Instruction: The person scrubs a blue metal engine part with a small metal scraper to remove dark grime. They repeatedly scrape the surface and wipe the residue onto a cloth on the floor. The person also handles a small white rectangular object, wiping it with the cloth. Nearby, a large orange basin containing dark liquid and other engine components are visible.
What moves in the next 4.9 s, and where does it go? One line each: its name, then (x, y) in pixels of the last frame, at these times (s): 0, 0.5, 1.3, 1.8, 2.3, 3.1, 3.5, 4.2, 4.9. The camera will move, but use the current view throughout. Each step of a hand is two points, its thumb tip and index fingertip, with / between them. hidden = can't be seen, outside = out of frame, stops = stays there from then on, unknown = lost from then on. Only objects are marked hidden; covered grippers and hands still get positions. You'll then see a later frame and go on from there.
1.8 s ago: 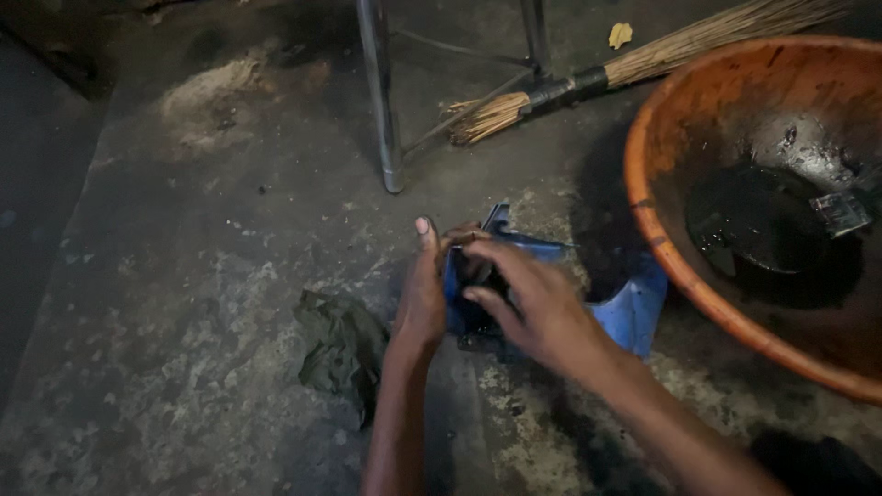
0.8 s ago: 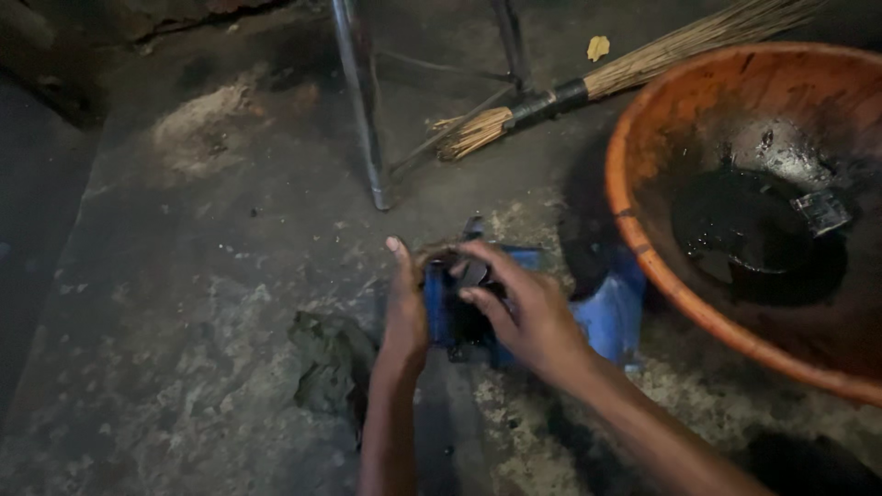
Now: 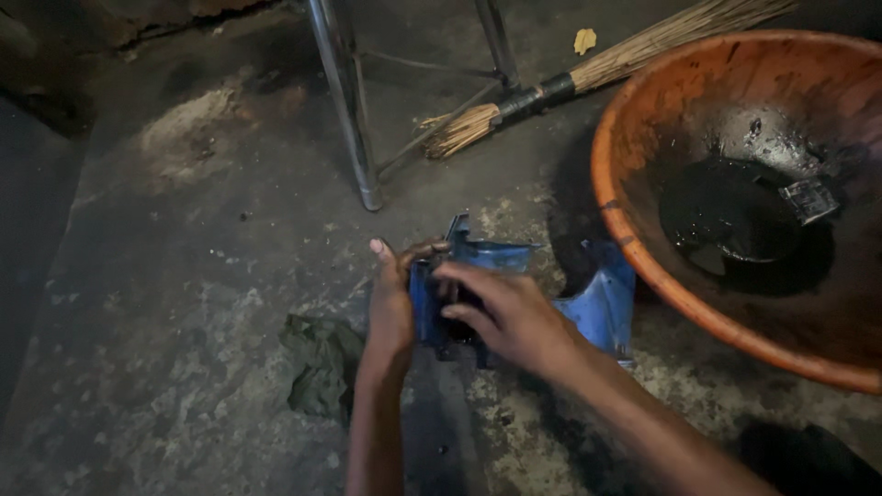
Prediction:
small metal scraper: (451, 293) (450, 306) (448, 310) (450, 300) (450, 292) (482, 275) (479, 292) (467, 290) (475, 290)
left hand: (370, 241)/(440, 239) (368, 243)/(441, 243) (368, 245)/(437, 245) (377, 241)/(447, 246) (370, 234)/(436, 252) (398, 241)/(437, 254) (402, 243)/(439, 255) (403, 242)/(440, 251) (393, 237)/(441, 246)
right hand: (443, 313)/(431, 267) (445, 327)/(433, 286) (442, 332)/(433, 286) (446, 320)/(442, 278) (448, 316)/(441, 270) (489, 276)/(491, 248) (470, 298)/(475, 294) (461, 301)/(472, 300) (468, 295)/(481, 291)

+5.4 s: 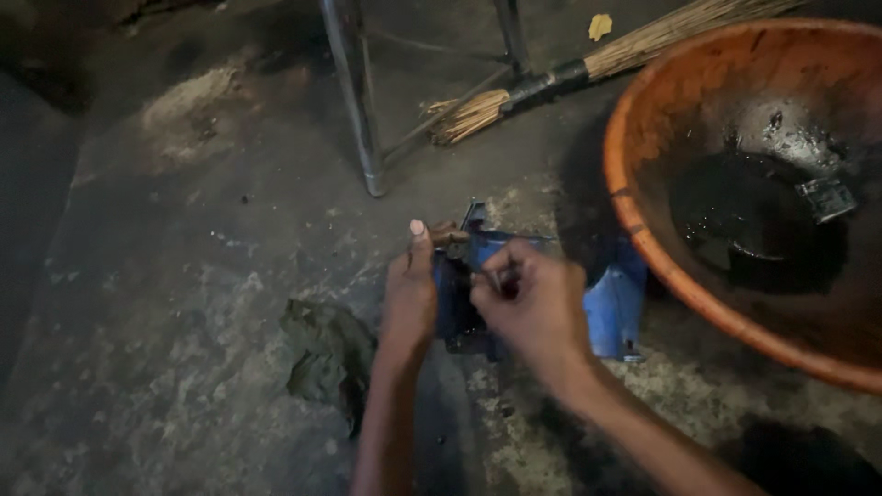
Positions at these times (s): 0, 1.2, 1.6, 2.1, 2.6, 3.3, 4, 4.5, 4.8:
small metal scraper: (485, 278) (487, 269) (494, 280) (493, 277) (462, 285) (454, 292) (468, 290) (470, 298) (461, 294)
right hand: (481, 285)/(492, 281) (479, 274)/(486, 263) (489, 273)/(494, 268) (485, 274)/(489, 275) (485, 303)/(447, 281) (480, 298)/(455, 288) (485, 288)/(462, 283) (486, 296)/(462, 288) (485, 303)/(458, 297)

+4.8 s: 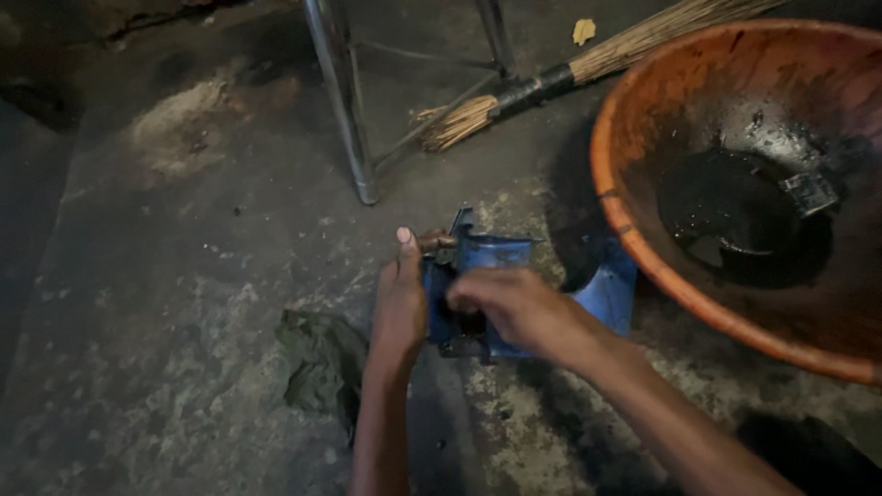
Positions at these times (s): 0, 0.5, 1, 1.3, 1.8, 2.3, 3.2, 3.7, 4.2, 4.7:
small metal scraper: (453, 296) (461, 298) (464, 303) (467, 305) (479, 283) (482, 265) (493, 290) (499, 303) (500, 286) (498, 270)
left hand: (400, 231)/(444, 238) (402, 233)/(446, 241) (405, 231)/(451, 240) (405, 233)/(451, 239) (404, 235)/(452, 247) (403, 233)/(448, 241) (402, 234)/(450, 244) (412, 233)/(457, 245) (415, 234)/(459, 249) (426, 234)/(457, 242)
right hand: (478, 305)/(451, 300) (491, 306)/(458, 294) (493, 312)/(453, 301) (493, 309)/(452, 292) (475, 304)/(478, 283) (475, 287)/(479, 257) (512, 299)/(489, 299) (497, 312)/(494, 301) (496, 285)/(496, 275) (504, 273)/(498, 257)

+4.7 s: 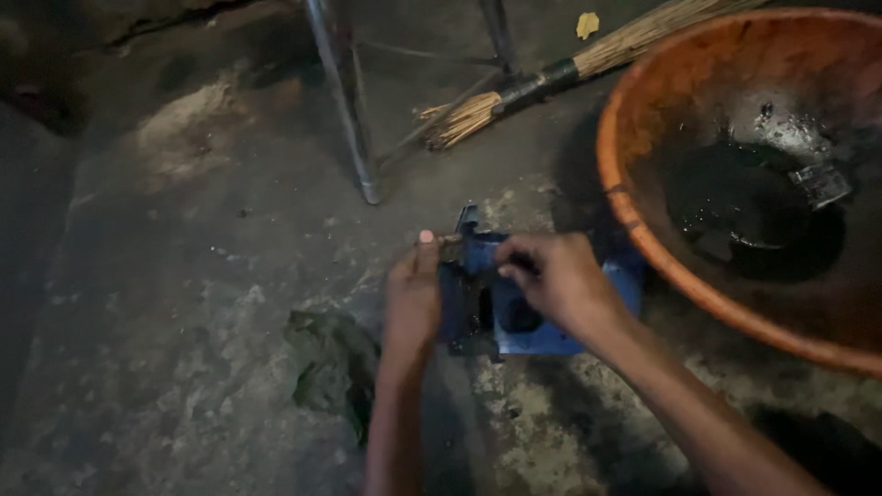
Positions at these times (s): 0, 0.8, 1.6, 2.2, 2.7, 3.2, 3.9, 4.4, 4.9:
small metal scraper: (498, 269) (474, 283) hidden hidden hidden hidden (497, 271) (494, 273) (495, 285)
right hand: (504, 272)/(498, 256) (494, 297)/(477, 278) (502, 292)/(480, 270) (510, 298)/(487, 269) (502, 302)/(483, 275) (484, 294)/(458, 279) (492, 277)/(505, 275) (495, 278)/(507, 278) (497, 299)/(498, 285)

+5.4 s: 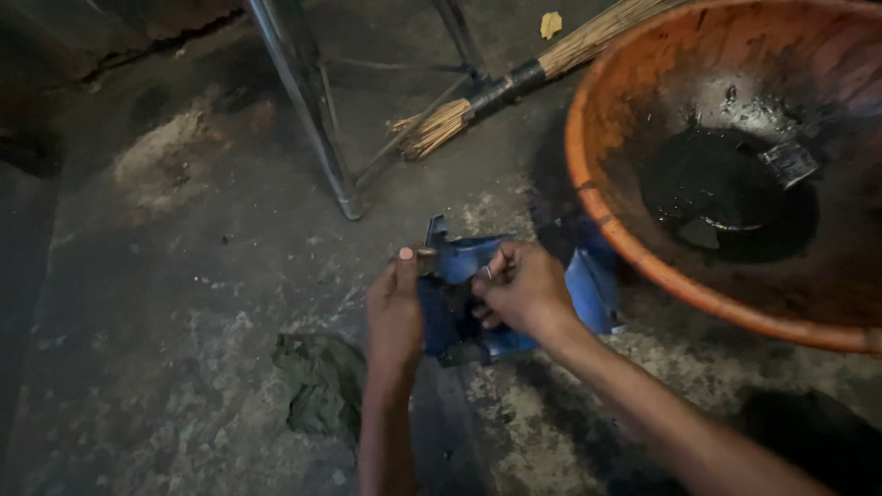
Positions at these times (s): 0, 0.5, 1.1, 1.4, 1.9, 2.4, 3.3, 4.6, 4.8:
small metal scraper: (482, 276) (481, 287) (468, 304) (470, 301) (469, 271) (455, 287) (468, 287) (470, 268) (475, 284)
right hand: (476, 282)/(489, 279) (469, 291)/(484, 290) (472, 305)/(483, 301) (470, 313)/(483, 307) (480, 272)/(473, 263) (471, 299)/(448, 291) (470, 294)/(477, 294) (474, 271)/(482, 272) (477, 282)/(474, 283)

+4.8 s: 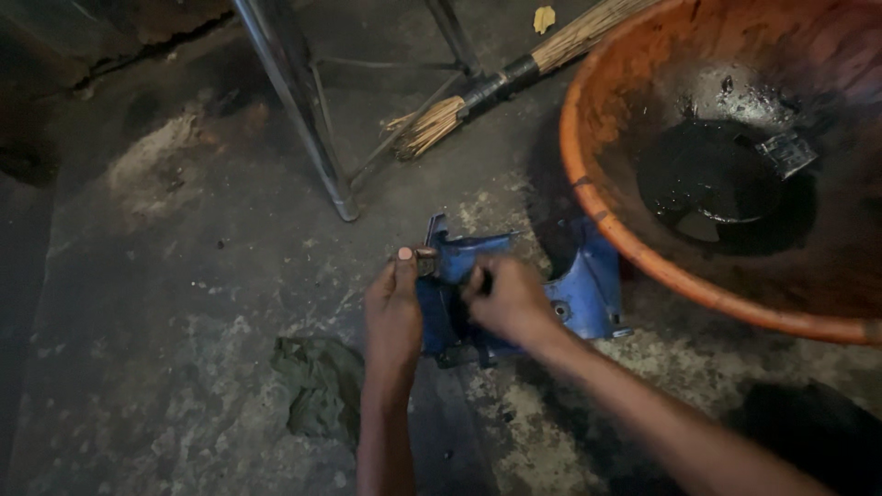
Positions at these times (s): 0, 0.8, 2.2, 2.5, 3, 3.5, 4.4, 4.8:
small metal scraper: (473, 284) (481, 271) (446, 284) (442, 289) (445, 281) (446, 275) (484, 265) (466, 273)
left hand: (403, 251)/(431, 256) (393, 246)/(427, 259) (367, 249)/(424, 240) (370, 247)/(428, 245) (376, 245)/(427, 246) (383, 245)/(427, 246) (379, 249)/(425, 250) (374, 247)/(424, 250)
right hand: (474, 282)/(472, 283) (490, 270)/(497, 268) (460, 301)/(455, 290) (459, 298)/(446, 285) (471, 295)/(455, 283) (489, 306)/(455, 284) (497, 266)/(501, 256) (482, 283)/(477, 271)

